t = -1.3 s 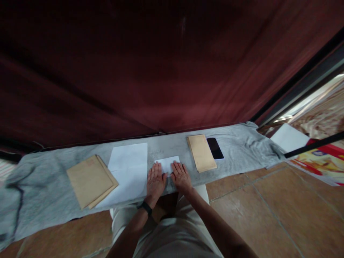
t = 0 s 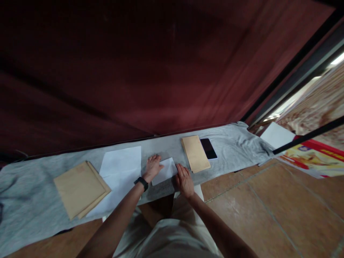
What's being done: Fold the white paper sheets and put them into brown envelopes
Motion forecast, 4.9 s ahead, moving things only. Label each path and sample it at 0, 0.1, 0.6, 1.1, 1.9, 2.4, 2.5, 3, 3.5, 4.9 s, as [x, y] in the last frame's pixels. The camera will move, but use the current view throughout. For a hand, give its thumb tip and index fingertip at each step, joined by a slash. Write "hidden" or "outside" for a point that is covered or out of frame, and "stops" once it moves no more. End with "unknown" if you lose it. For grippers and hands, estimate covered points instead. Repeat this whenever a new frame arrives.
left hand: [162, 166]/[161, 162] [161, 166]/[161, 164] [161, 175]/[166, 173] [164, 184]/[171, 177] [164, 178]/[167, 167] [164, 177]/[161, 167] [166, 179]/[164, 169] [162, 186]/[158, 175] [162, 185]/[158, 175] [166, 177]/[161, 169]
right hand: [178, 176]/[177, 165] [179, 176]/[178, 165] [185, 173]/[183, 164] [171, 174]/[167, 167] [164, 174]/[165, 165] [170, 175]/[173, 164] [171, 175]/[174, 164] [171, 175]/[173, 164] [175, 168]/[172, 165] [176, 177]/[177, 178]

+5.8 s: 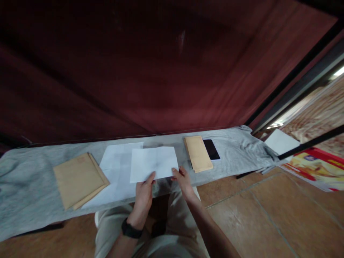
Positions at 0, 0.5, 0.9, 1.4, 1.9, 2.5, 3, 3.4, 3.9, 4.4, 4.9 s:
folded white paper sheet: [154, 163] [163, 163] [166, 164] stops
left hand: [154, 172]/[151, 169] [163, 173]/[168, 165] [173, 172]/[175, 171] [172, 183]/[172, 177] [170, 187]/[170, 178] [167, 166]/[170, 160] [168, 165]/[169, 157] [163, 173]/[164, 163] [165, 170]/[163, 160] [169, 166]/[169, 157] [162, 167]/[158, 158]
right hand: [173, 169]/[173, 169] [183, 174]/[185, 166] [180, 171]/[175, 164] [170, 170]/[165, 167] [166, 165]/[164, 159] [169, 175]/[167, 167] [168, 180]/[165, 172] [168, 170]/[168, 162] [170, 166]/[172, 158] [173, 167]/[177, 158] [173, 168]/[177, 158]

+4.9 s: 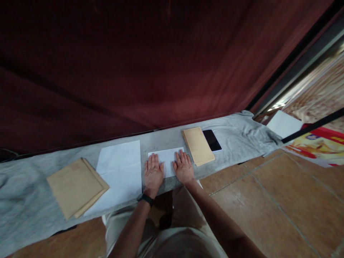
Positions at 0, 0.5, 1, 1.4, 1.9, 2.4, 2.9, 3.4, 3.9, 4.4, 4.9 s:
folded white paper sheet: [167, 163] [167, 162] [167, 164] [168, 164] [165, 164] [161, 159] [165, 167] [166, 163] stops
left hand: [162, 164]/[157, 155] [163, 164]/[157, 155] [176, 182]/[175, 170] [176, 181]/[173, 170] [167, 173]/[167, 163] [157, 166]/[158, 160] [158, 166]/[157, 162] [169, 166]/[170, 158] [171, 156]/[171, 148] [173, 160]/[174, 151] [166, 186]/[166, 173]
right hand: [174, 163]/[176, 153] [180, 168]/[183, 158] [183, 173]/[185, 163] [185, 168]/[186, 161] [178, 164]/[176, 167] [184, 167]/[183, 161] [180, 171]/[181, 172] [176, 169]/[177, 169] [176, 169]/[178, 170] [177, 170]/[178, 170] [180, 171]/[179, 164]

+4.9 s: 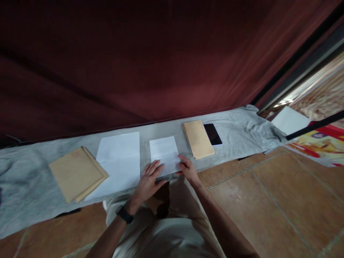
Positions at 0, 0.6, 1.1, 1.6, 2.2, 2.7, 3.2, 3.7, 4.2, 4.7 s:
left hand: [164, 177]/[164, 164] [157, 178]/[161, 175] [153, 164]/[154, 165] [152, 160]/[153, 164] [152, 157]/[153, 160] [152, 154]/[151, 156] [152, 154]/[151, 156] [154, 154]/[155, 153] [162, 158]/[162, 147] [161, 157]/[160, 146]
right hand: [178, 164]/[177, 157] [183, 173]/[178, 168] [180, 161]/[179, 162] [179, 156]/[179, 156] [178, 153]/[180, 149] [177, 150]/[179, 148] [171, 151]/[172, 145] [166, 155]/[169, 146] [161, 153]/[162, 145] [163, 154]/[164, 145]

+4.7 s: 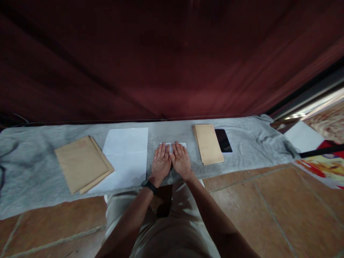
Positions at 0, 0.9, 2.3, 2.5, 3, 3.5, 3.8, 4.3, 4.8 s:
folded white paper sheet: [173, 153] [172, 152] [173, 152] [171, 152] [175, 156] [174, 160] stops
left hand: [169, 157]/[169, 146] [174, 170]/[171, 158] [162, 151]/[162, 149] [163, 151]/[161, 148] [164, 156]/[161, 159] [160, 163]/[160, 162] [170, 161]/[170, 153] [168, 164]/[164, 153] [172, 172]/[168, 158]
right hand: [171, 154]/[173, 145] [178, 156]/[183, 146] [180, 160]/[183, 150] [176, 163]/[176, 151] [182, 149]/[179, 148] [168, 167]/[165, 156] [168, 167]/[167, 155] [179, 163]/[183, 152] [180, 164]/[185, 153]

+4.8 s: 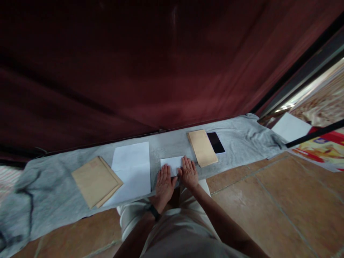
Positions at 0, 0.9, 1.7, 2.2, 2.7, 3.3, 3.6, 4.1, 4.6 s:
brown envelope: [95, 181] [95, 181] [95, 181] [95, 181] [94, 182] [116, 174] [123, 173] [128, 173] [128, 173]
left hand: [174, 178]/[169, 166] [170, 177]/[167, 166] [163, 164]/[165, 162] [138, 167]/[136, 162] [81, 190]/[78, 193] [119, 181]/[112, 188] [128, 180]/[122, 182] [143, 191]/[145, 188] [172, 170]/[167, 161]
right hand: [180, 169]/[183, 159] [176, 172]/[177, 162] [179, 171]/[178, 162] [175, 170]/[174, 161] stops

